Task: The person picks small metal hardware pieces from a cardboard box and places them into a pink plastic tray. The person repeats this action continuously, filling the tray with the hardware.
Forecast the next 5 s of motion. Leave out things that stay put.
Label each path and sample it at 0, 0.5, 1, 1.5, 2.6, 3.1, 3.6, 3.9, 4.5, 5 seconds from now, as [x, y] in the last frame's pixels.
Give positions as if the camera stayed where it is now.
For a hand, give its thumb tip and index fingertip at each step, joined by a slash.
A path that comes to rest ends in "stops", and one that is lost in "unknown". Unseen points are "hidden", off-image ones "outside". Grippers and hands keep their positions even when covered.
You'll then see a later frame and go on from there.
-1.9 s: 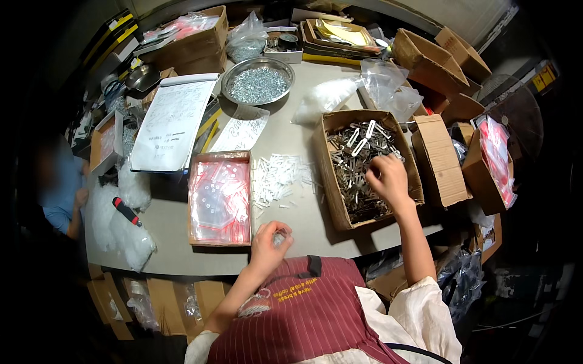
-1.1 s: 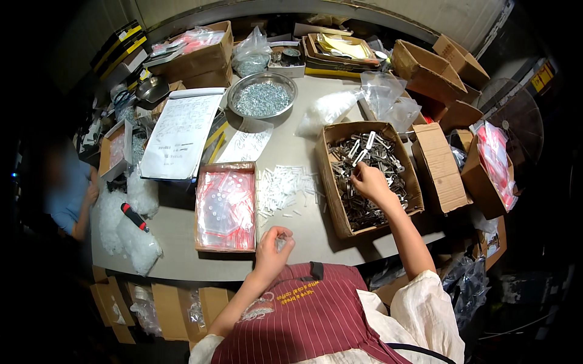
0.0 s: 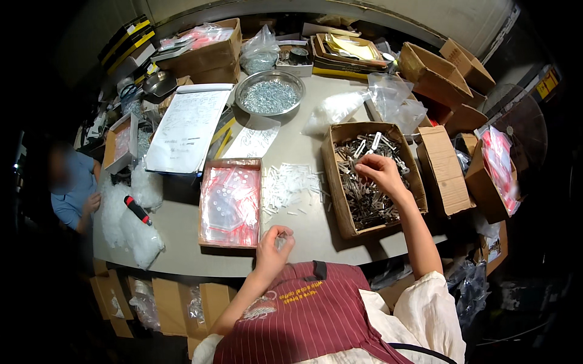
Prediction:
small clear zip bag: [281, 242] [285, 242] [287, 241] [304, 233] [292, 230] [287, 245] [244, 244] [198, 257] [188, 299] hidden
slotted metal bracket: hidden hidden [362, 190] [303, 219] [299, 234] [289, 245] [245, 248] [200, 262] hidden hidden
left hand: [292, 239]/[288, 234] [296, 240]/[293, 233] [297, 239]/[295, 232] [299, 236]/[296, 227] [285, 226]/[286, 224] [284, 238]/[281, 235] [229, 239]/[236, 239] [180, 258]/[186, 253] [167, 305]/[169, 300] [187, 283]/[176, 279]
right hand: [357, 166]/[357, 170] [363, 197]/[367, 193] [361, 193]/[362, 188] [309, 234]/[310, 226] [310, 228]/[307, 220] [293, 238]/[290, 232] [259, 236]/[260, 229] [244, 218]/[241, 197] [250, 210]/[237, 199] [244, 204]/[236, 183]

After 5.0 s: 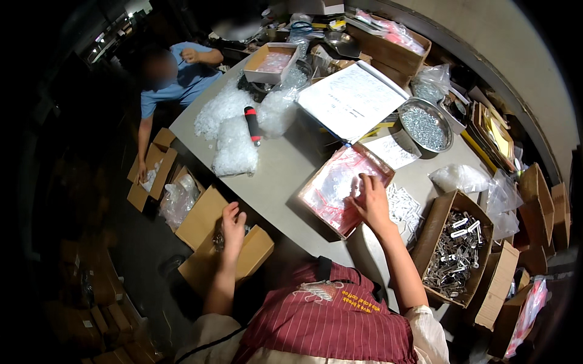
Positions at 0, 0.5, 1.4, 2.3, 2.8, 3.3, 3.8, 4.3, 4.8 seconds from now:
small clear zip bag: [356, 189] [345, 184] [366, 194] [381, 210] [380, 222] [358, 238] [354, 246] [362, 247] [368, 248]
left hand: [243, 214]/[236, 204] [295, 200]/[299, 194] [354, 194]/[355, 189] [367, 209]/[370, 202] [373, 220]/[361, 215] [356, 239]/[371, 219] [363, 251]/[362, 238] [369, 250]/[370, 240] [375, 257]/[378, 243]
right hand: [353, 196]/[361, 175] [361, 187]/[356, 184] [362, 197]/[366, 180] [377, 211]/[383, 189] [379, 230]/[386, 210] [370, 272]/[359, 245] [382, 218]/[405, 210] [394, 227]/[392, 223] [415, 251]/[415, 232]

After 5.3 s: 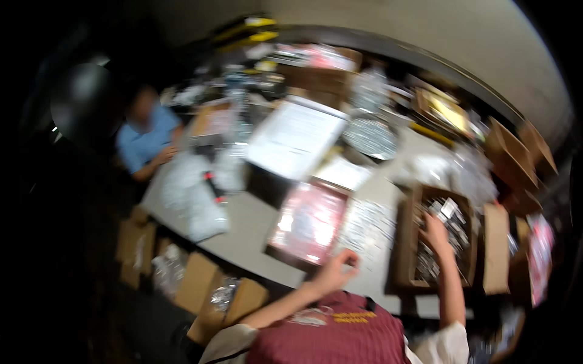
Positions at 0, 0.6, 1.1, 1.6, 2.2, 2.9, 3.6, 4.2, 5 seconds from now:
small clear zip bag: [348, 266] [357, 259] [356, 261] [356, 258] [356, 261] [346, 257] [349, 264] [335, 252] [339, 255]
slotted metal bracket: hidden hidden hidden [416, 238] [369, 272] [363, 263] [356, 260] [350, 251] [366, 248]
left hand: [356, 271]/[356, 262] [363, 265]/[362, 259] [362, 266]/[361, 260] [363, 264]/[361, 257] [359, 271]/[369, 252] [352, 257]/[355, 250] [357, 263]/[352, 255] [342, 252]/[340, 243] [349, 260]/[347, 249]
right hand: [418, 230]/[422, 212] [426, 215]/[426, 211] [429, 221]/[429, 216] [414, 238]/[412, 238] [374, 273]/[369, 269] [380, 269]/[372, 260] [364, 252]/[364, 257] [361, 257]/[355, 250] [381, 251]/[376, 248]

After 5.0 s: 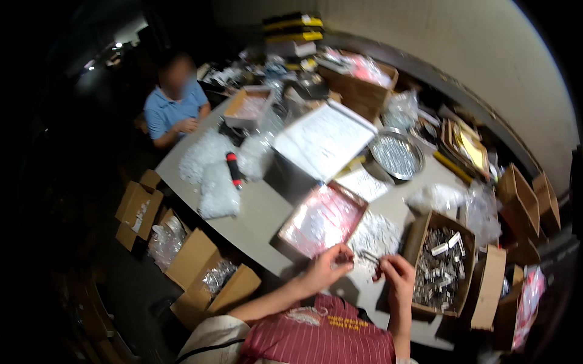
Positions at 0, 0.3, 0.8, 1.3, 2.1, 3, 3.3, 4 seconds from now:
small clear zip bag: [343, 260] [345, 268] [349, 278] [359, 262] [327, 270] hidden hidden hidden
slotted metal bracket: [370, 258] [353, 267] [354, 269] [356, 271] hidden hidden hidden hidden
small clear zip bag: hidden hidden hidden hidden hidden [341, 225] [329, 268] [316, 267]
left hand: [351, 267]/[351, 256] [354, 269]/[353, 259] [354, 285]/[367, 274] [351, 267]/[357, 257] [325, 266]/[325, 264] [260, 244]/[258, 232] [326, 256]/[332, 244] [320, 265]/[317, 263]
right hand: [383, 263]/[380, 260] [366, 271]/[366, 267] [357, 278]/[357, 272] [373, 255]/[372, 254] [333, 273]/[337, 267] [344, 223]/[349, 221] [339, 272]/[341, 271] [372, 271]/[378, 269]

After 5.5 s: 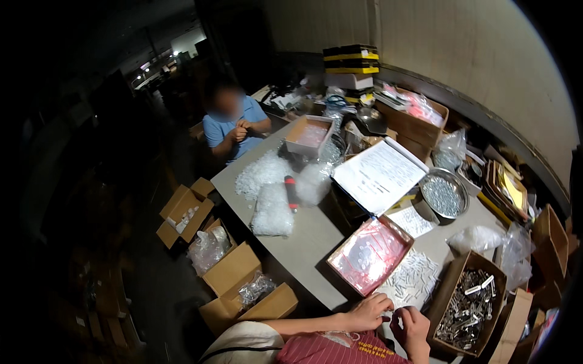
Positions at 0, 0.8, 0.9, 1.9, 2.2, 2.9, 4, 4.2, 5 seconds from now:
small clear zip bag: [387, 311] [381, 316] [381, 318] [370, 313] [394, 308] [404, 307] [392, 311] [372, 312] [261, 281]
slotted metal bracket: hidden hidden hidden [479, 264] [462, 280] [410, 299] hidden hidden hidden
left hand: [381, 316]/[389, 307] [375, 318]/[384, 311] [375, 318]/[382, 310] [376, 319]/[376, 312] [393, 319]/[394, 308] [401, 316]/[409, 302] [391, 302]/[391, 299] [369, 299]/[368, 297] [252, 273]/[252, 269]
right hand: [394, 319]/[399, 314] [394, 332]/[391, 318] [401, 328]/[398, 316] [475, 270]/[477, 268] [474, 278]/[476, 276] [408, 314]/[410, 299] [394, 308]/[398, 305] [380, 316]/[386, 310] [410, 307]/[413, 300]

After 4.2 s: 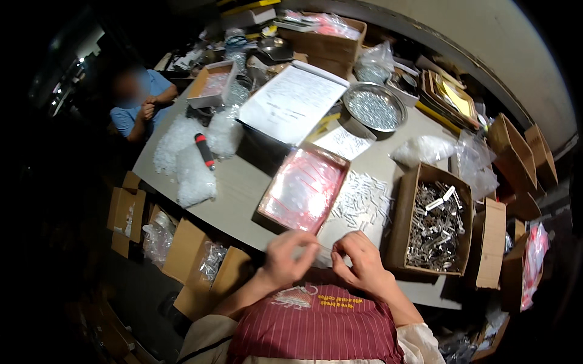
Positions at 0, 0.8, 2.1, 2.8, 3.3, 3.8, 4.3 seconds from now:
small clear zip bag: [323, 258] [213, 252] hidden hidden hidden hidden hidden
small white plastic piece: hidden [368, 222] [348, 263] [348, 249] [366, 225] [367, 231] [354, 224]
left hand: [314, 244]/[313, 242] [202, 247]/[201, 243] [345, 264]/[343, 263] [341, 252]/[342, 245] [321, 203]/[310, 186] [314, 202]/[313, 197] [312, 207]/[321, 189]
right hand: [334, 259]/[338, 252] [371, 236]/[371, 228] [357, 261]/[354, 262] [355, 253]/[355, 249] [369, 229]/[373, 221] [366, 234]/[364, 228] [353, 233]/[358, 212]

